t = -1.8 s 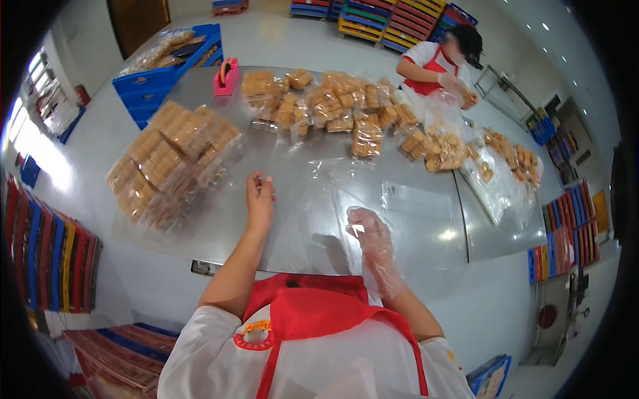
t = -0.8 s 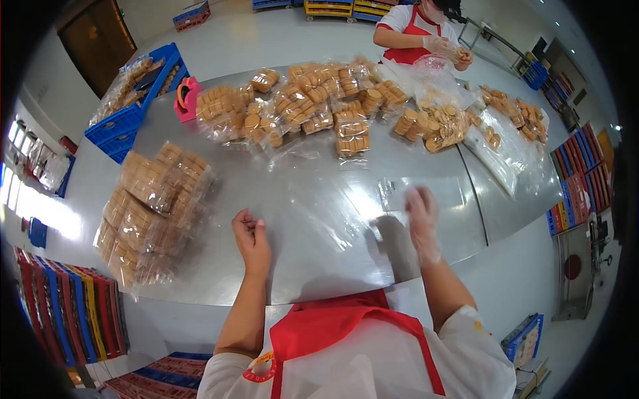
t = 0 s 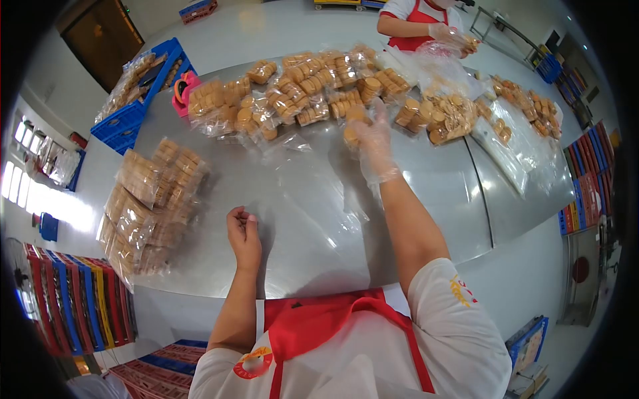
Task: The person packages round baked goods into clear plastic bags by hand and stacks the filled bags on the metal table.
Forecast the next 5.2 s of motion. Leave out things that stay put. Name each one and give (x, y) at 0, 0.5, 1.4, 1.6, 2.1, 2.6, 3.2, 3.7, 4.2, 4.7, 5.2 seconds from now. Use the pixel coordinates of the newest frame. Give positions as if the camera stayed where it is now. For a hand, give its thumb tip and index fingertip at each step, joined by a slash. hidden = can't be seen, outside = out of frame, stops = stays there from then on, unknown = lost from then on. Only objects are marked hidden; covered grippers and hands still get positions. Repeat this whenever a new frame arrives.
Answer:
long clear plastic bag: (319, 190) (319, 190) (319, 190) (319, 190) (319, 190) (319, 190) (319, 190) (319, 190) (314, 185) (340, 201) (357, 205)
clear pack of round biscuits: (355, 131) (337, 250) (295, 311) (295, 312) (291, 313) (292, 315) (295, 304) (384, 285) (407, 279) (398, 263) (367, 205)
left hand: (251, 217)/(244, 207) (309, 276)/(308, 264) (270, 291)/(277, 293) (267, 295)/(270, 301) (261, 298)/(262, 300) (271, 318)/(274, 306) (292, 319)/(285, 302) (349, 275)/(342, 268) (342, 233)/(359, 222) (377, 264)/(415, 234) (406, 301)/(434, 274)
right hand: (353, 120)/(374, 100) (376, 243)/(334, 236) (291, 294)/(289, 292) (291, 290)/(290, 294) (286, 293)/(288, 299) (288, 299)/(287, 302) (338, 302)/(297, 276) (412, 291)/(399, 257) (428, 293)/(419, 254) (391, 277)/(404, 237) (377, 214)/(369, 195)

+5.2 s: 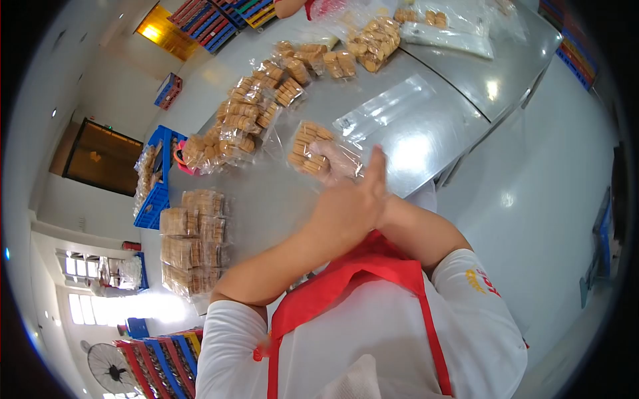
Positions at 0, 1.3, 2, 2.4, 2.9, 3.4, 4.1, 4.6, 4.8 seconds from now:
long clear plastic bag: (315, 155) (263, 191) (251, 199) (246, 191) (271, 197) (261, 202) (266, 198) (231, 210) (231, 210)
clear pack of round biscuits: (310, 149) (234, 203) (231, 205) (232, 191) (268, 187) (264, 187) (270, 177) stops
left hand: (364, 203)/(376, 164) (205, 189)/(226, 163) (209, 196)/(228, 167) (257, 203)/(275, 184) (315, 216)/(320, 217) (320, 221)/(325, 223) (321, 219)/(326, 221) (232, 143)/(220, 134) (240, 141)/(230, 129)
right hand: (316, 149)/(309, 141) (249, 205)/(220, 192) (247, 203)/(216, 196) (252, 192)/(227, 181) (277, 191)/(264, 183) (270, 190)/(255, 184) (290, 192)/(287, 189) (364, 179)/(362, 178) (368, 173)/(366, 172)

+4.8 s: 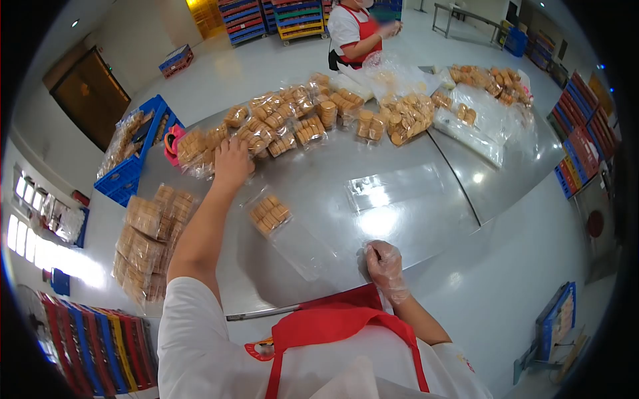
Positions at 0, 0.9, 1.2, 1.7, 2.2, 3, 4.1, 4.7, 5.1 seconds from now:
long clear plastic bag: (290, 236) (290, 236) (290, 236) (290, 236) (290, 236) (290, 236) (290, 236) (284, 238) (277, 222)
clear pack of round biscuits: (255, 136) (277, 286) (285, 304) (277, 308) (277, 310) (290, 319) (327, 279) (363, 278) (337, 255)
left hand: (249, 162)/(243, 145) (279, 273)/(287, 266) (258, 262)/(260, 253) (253, 290)/(257, 289) (251, 291)/(250, 286) (262, 302)/(265, 302) (313, 289)/(316, 296) (308, 274)/(314, 257) (306, 252)/(318, 231)
right hand: (372, 247)/(370, 246) (282, 282)/(282, 252) (277, 282)/(280, 279) (267, 282)/(272, 286) (271, 288)/(273, 290) (288, 296)/(285, 299) (328, 276)/(325, 252) (365, 290)/(366, 260) (320, 277)/(339, 237)

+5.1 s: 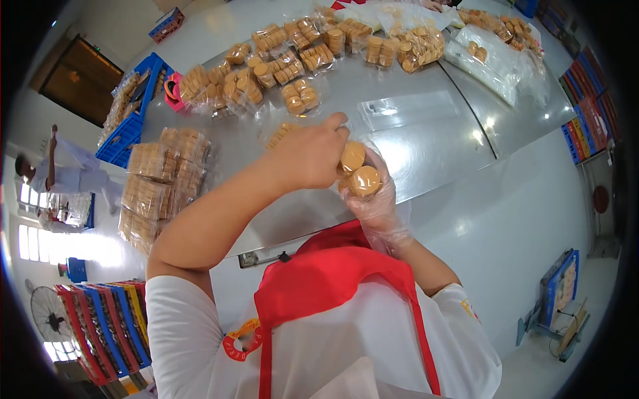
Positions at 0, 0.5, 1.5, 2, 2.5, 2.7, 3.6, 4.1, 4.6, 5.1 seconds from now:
long clear plastic bag: (292, 135) (312, 154) (308, 170) (303, 157) (305, 162) stops
clear pack of round biscuits: (283, 135) (291, 147) (296, 154) hidden hidden hidden hidden hidden hidden hidden
clear pack of round biscuits: (357, 170) (325, 158) (305, 165) (280, 136) stops
clear pack of round biscuits: (300, 97) (300, 97) (300, 97) (300, 97) (300, 97) (300, 97) (307, 96) (307, 96) (285, 89) (309, 222)
left hand: (325, 162)/(337, 140) (350, 196)/(358, 169) (360, 221)/(373, 186) (351, 218)/(368, 187) (270, 157)/(257, 152) (285, 155)/(267, 150) (311, 116)/(313, 75) (309, 112)/(310, 72) (272, 88)/(286, 50) (272, 231)/(325, 175)
right hand: (342, 191)/(359, 146) (334, 165)/(357, 162) (329, 176)/(321, 182) (302, 140)/(295, 142) (293, 168)/(291, 165) (290, 157)/(286, 161) (368, 188)/(368, 190) (368, 190)/(370, 193) (365, 192)/(367, 192) (373, 173)/(364, 152)

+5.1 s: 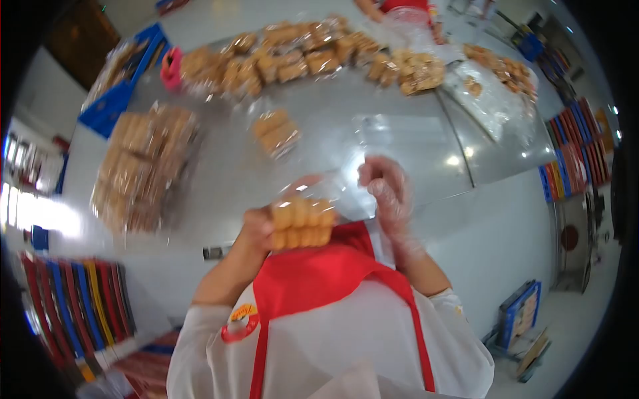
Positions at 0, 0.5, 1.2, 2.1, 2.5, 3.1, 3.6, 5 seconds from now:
clear pack of round biscuits: (302, 222) (310, 235) (297, 236) (292, 255) (297, 251) (309, 243) (310, 240) (364, 203)
left hand: (269, 228)/(325, 179) (287, 227)/(302, 203) (278, 221)/(275, 223) (283, 231)/(286, 232) (289, 225)/(289, 227) (296, 216)/(290, 219) (289, 219)/(303, 218) (326, 212)/(327, 215)
right hand: (375, 184)/(366, 163) (328, 205)/(315, 204) (314, 227)/(318, 224) (301, 229)/(302, 233) (307, 227)/(309, 235) (323, 220)/(319, 219) (324, 221)/(316, 223) (379, 201)/(368, 172)

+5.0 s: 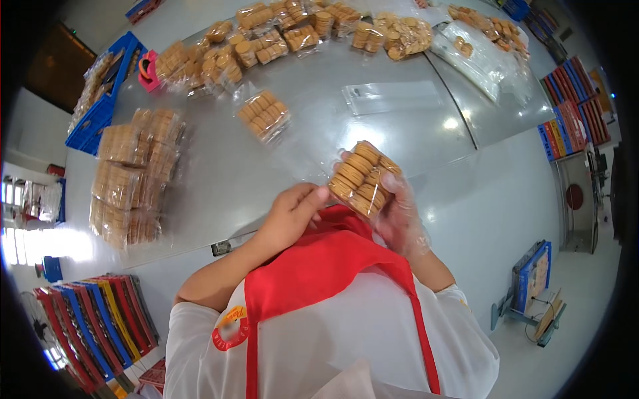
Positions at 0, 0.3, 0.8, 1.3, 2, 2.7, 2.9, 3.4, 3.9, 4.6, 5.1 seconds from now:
long clear plastic bag: (288, 142) (288, 142) (290, 132) (304, 142) (306, 150) (306, 150) (315, 138) (301, 122) (307, 123) (296, 107) (296, 107)
clear pack of round biscuits: (263, 114) (263, 114) (263, 114) (273, 130) (274, 132) (282, 132) (292, 117) (288, 80) stops
clear pack of round biscuits: (363, 179) (389, 186) (387, 174) (368, 170) (338, 151) (318, 155) (325, 142) (299, 125) (306, 126) (296, 112) (296, 112)
clear pack of round biscuits: (367, 37) (367, 37) (367, 37) (367, 37) (367, 37) (367, 37) (367, 37) (367, 37) (367, 37) (364, 36) (364, 52)
left hand: (325, 192)/(327, 195) (324, 188)/(330, 175) (312, 169)/(328, 147) (352, 181)/(360, 145) (357, 179)/(367, 148) (371, 197)/(379, 164) (370, 193)/(378, 162) (311, 165)/(302, 159) (302, 175)/(294, 171) (275, 163)/(271, 154) (274, 163)/(272, 155)
right hand: (380, 175)/(364, 144) (409, 192)/(385, 157) (400, 189)/(392, 148) (351, 178)/(350, 151) (365, 153)/(351, 152) (333, 155)/(315, 148) (338, 143)/(321, 130) (288, 137)/(277, 111) (307, 163)/(303, 142) (359, 39)/(364, 19) (359, 38)/(367, 37)

